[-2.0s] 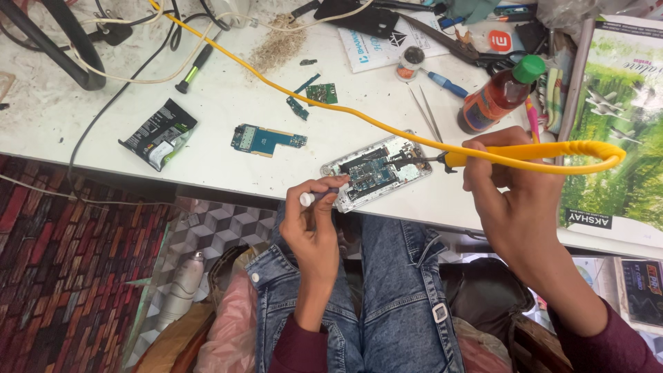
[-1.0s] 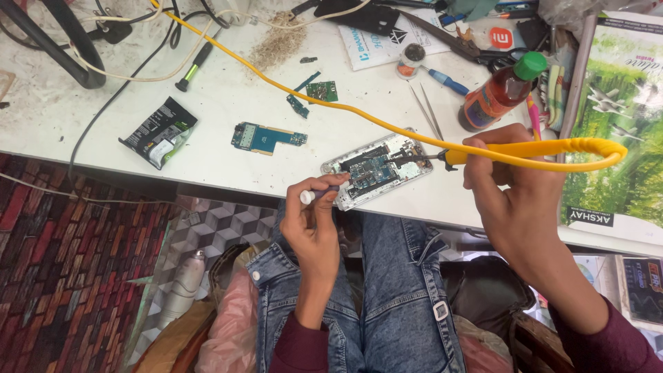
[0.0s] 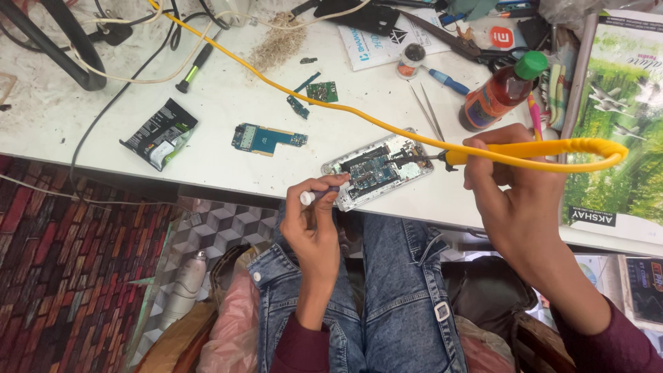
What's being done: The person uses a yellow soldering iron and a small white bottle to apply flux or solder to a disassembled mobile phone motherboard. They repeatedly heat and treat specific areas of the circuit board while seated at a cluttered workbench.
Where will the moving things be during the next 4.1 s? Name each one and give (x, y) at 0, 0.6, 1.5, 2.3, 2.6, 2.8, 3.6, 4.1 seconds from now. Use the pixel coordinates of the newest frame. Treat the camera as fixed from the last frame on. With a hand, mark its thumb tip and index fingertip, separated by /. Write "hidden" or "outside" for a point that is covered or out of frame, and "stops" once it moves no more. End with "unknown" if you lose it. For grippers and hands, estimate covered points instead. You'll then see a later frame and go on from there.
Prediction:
yellow soldering iron: (491, 152) (492, 153) (489, 153) (493, 44) (471, 47) (479, 46) (517, 122) (498, 138)
right hand: (474, 148)/(475, 151) (474, 148)/(475, 150) (469, 155)/(471, 150) (491, 36)/(492, 36) (463, 40)/(465, 43) (470, 38)/(470, 38) (523, 101)/(508, 115) (497, 124)/(481, 128)

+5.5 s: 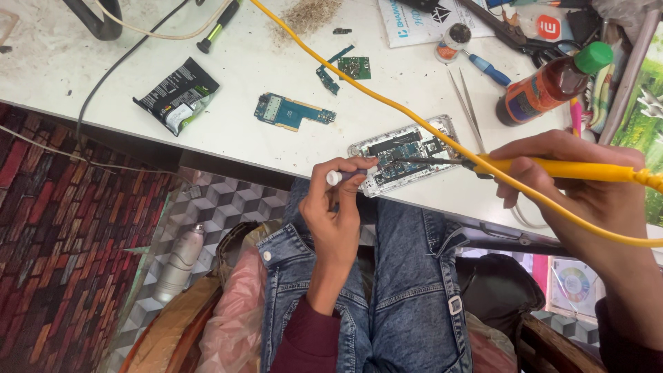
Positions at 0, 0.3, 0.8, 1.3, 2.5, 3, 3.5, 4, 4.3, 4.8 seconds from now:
purple screwdriver with white cap: (344, 175) (339, 176) (339, 175) (338, 178) (343, 186) (349, 183) (349, 195) (348, 189) (345, 189) (344, 193)

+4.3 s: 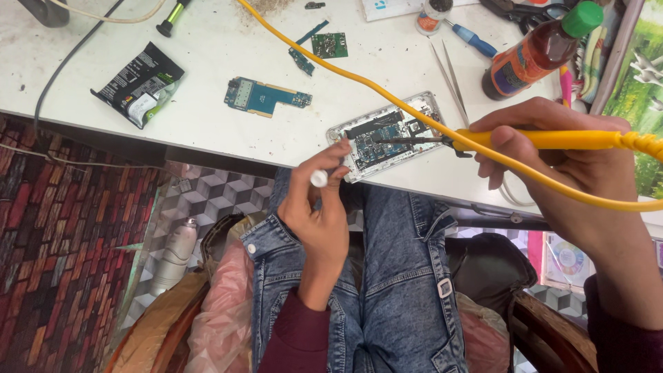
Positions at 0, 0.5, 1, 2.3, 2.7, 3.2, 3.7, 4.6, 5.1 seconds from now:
yellow soldering iron: (512, 140) (511, 139) (510, 139) (508, 117) (514, 114) (519, 113) (514, 112) outside (533, 37)
purple screwdriver with white cap: (327, 176) (326, 180) (339, 171) (321, 169) (320, 169) (315, 167) stops
left hand: (331, 166)/(336, 159) (333, 166)/(332, 159) (344, 165)/(345, 151) (328, 159)/(342, 162) (327, 157)/(341, 161) (324, 156)/(336, 158) (316, 155)/(333, 158) stops
right hand: (491, 131)/(478, 129) (494, 130)/(478, 129) (493, 130)/(480, 129) (479, 111)/(483, 104) (479, 116)/(485, 103) (482, 124)/(484, 96) (481, 123)/(494, 94) outside/(527, 15) (527, 26)/(524, 22)

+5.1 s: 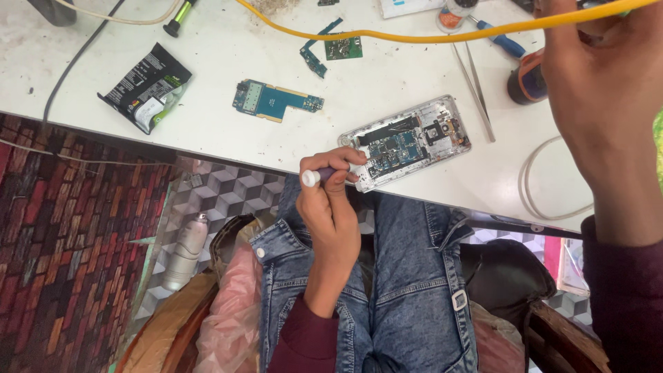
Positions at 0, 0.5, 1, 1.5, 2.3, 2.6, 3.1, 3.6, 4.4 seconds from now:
yellow soldering iron: (571, 37) (587, 96) (576, 92) (567, 98) (578, 104) (573, 106) (574, 109) stops
right hand: (562, 24)/(559, 19) (562, 92)/(579, 68) (555, 89)/(566, 66) (546, 97)/(559, 74) (540, 110)/(553, 87) (534, 115)/(552, 88) (540, 118)/(553, 92) stops

